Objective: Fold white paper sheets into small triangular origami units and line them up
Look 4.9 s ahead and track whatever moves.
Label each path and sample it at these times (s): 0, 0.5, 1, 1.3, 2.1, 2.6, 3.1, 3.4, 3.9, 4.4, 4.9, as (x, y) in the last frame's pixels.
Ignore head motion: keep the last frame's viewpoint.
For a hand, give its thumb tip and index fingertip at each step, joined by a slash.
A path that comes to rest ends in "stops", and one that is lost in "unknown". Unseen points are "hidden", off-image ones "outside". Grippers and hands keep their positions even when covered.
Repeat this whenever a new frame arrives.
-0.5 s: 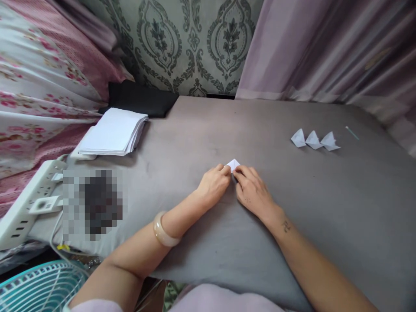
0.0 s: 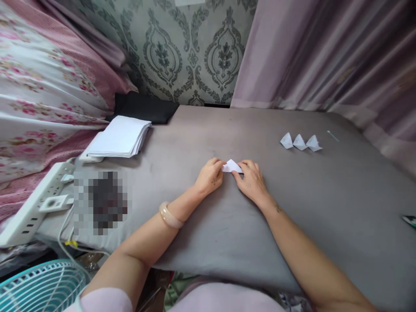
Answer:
folded white origami paper: (231, 166) (234, 170) (234, 161) (231, 159) (239, 171) (236, 174) (237, 162) (234, 170) (235, 166) (236, 164) (237, 172)
left hand: (221, 170)/(228, 165) (233, 171)/(232, 166) (232, 166)/(226, 166) (230, 165)/(225, 166) (235, 169)/(231, 174) (236, 177)/(231, 176) (236, 168)/(230, 152) (239, 171)/(236, 164) (233, 164)/(230, 165) (236, 167)/(231, 171) (236, 170)/(233, 170)
right hand: (235, 171)/(235, 165) (242, 168)/(238, 166) (243, 164)/(239, 159) (240, 167)/(236, 161) (244, 172)/(238, 178) (244, 175)/(240, 179) (241, 166)/(239, 160) (239, 168)/(235, 168) (241, 163)/(235, 166) (244, 161)/(239, 163) (239, 168)/(238, 178)

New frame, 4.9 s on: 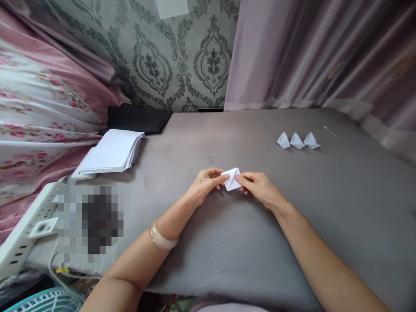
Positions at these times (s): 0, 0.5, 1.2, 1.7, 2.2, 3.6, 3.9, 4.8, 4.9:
left hand: (232, 177)/(228, 177) (226, 181)/(226, 176) (223, 182)/(224, 184) (222, 179)/(222, 181) (222, 178)/(220, 181) (221, 180)/(233, 179) (221, 181)/(233, 180) (220, 178)/(219, 181) (220, 178)/(218, 181)
right hand: (234, 175)/(234, 185) (233, 179)/(234, 175) (237, 186)/(234, 186) (238, 180)/(238, 184) (237, 179)/(238, 184) (239, 180)/(242, 183) (244, 175)/(242, 174) (234, 186)/(224, 178) (234, 186)/(223, 179)

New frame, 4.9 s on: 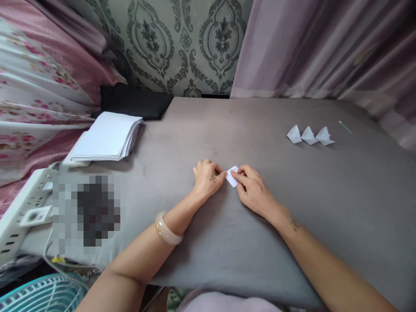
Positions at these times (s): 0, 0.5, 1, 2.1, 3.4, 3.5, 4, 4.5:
folded white origami paper: (232, 176) (231, 176) (239, 184) (238, 169) (234, 171) stops
left hand: (224, 172)/(222, 175) (226, 174)/(224, 174) (240, 177)/(234, 169) (231, 171)/(232, 172) (227, 171)/(227, 174) (227, 171)/(226, 175) (228, 174)/(224, 176) (226, 174)/(224, 176)
right hand: (239, 181)/(228, 174) (234, 175)/(231, 175) (239, 179)/(237, 170) (249, 171)/(241, 170) (241, 171)/(241, 174) (241, 170)/(242, 175) (241, 174)/(245, 174) (241, 175)/(247, 174)

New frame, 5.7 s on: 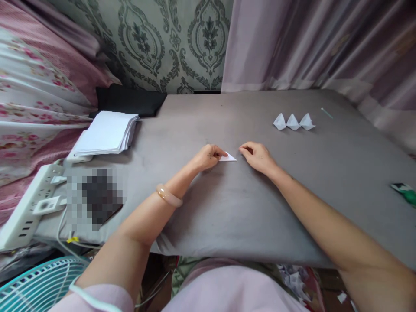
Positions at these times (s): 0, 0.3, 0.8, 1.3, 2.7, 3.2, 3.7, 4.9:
folded white origami paper: (228, 157) (226, 156) (222, 155) (223, 156) (235, 152) (237, 153) (234, 153) (236, 164)
left hand: (219, 157)/(227, 157) (219, 157)/(227, 156) (210, 154)/(213, 150) (209, 155)/(214, 151) (236, 155)/(230, 152) (240, 157)/(234, 153) (237, 155)/(232, 153) (236, 164)/(234, 164)
right hand: (239, 151)/(238, 153) (228, 166)/(223, 160) (219, 170)/(217, 160) (226, 167)/(223, 158) (242, 155)/(239, 154) (240, 157)/(242, 156) (240, 156)/(238, 156) (240, 168)/(234, 169)

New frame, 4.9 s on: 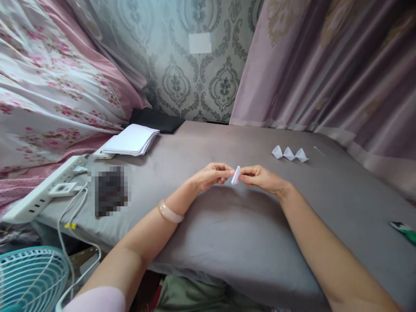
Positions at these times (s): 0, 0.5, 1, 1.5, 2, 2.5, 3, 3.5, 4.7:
folded white origami paper: (236, 175) (237, 184) (235, 175) (235, 164) (234, 172) (230, 175) (231, 170) (234, 180) (228, 175)
left hand: (235, 174)/(234, 176) (237, 182)/(237, 184) (235, 175)/(232, 175) (236, 167)/(230, 157) (236, 168)/(235, 166) (235, 167)/(231, 170) (233, 166)/(229, 166) (234, 179)/(231, 178) (227, 178)/(228, 183)
right hand: (238, 178)/(234, 181) (240, 184)/(234, 187) (238, 175)/(236, 177) (236, 167)/(237, 163) (234, 169)/(234, 169) (232, 170)/(231, 173) (234, 166)/(232, 170) (235, 174)/(231, 177) (230, 182)/(227, 180)

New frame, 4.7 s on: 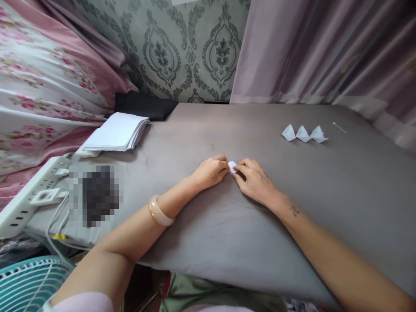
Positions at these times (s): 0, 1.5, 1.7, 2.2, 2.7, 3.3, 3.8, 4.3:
folded white origami paper: (232, 166) (232, 167) (232, 167) (232, 167) (231, 167) (231, 167) (236, 156) (236, 157)
left hand: (230, 170)/(231, 175) (228, 168)/(226, 171) (230, 169)/(228, 170) (230, 168)/(228, 167) (231, 165)/(225, 164) (231, 167)/(226, 166) (237, 162)/(231, 161) (231, 159)/(231, 160)
right hand: (234, 174)/(231, 171) (234, 172)/(239, 167) (235, 172)/(239, 167) (231, 169)/(241, 167) (232, 173)/(239, 170) (235, 166)/(232, 161) (235, 163)/(235, 155) (234, 163)/(237, 155)

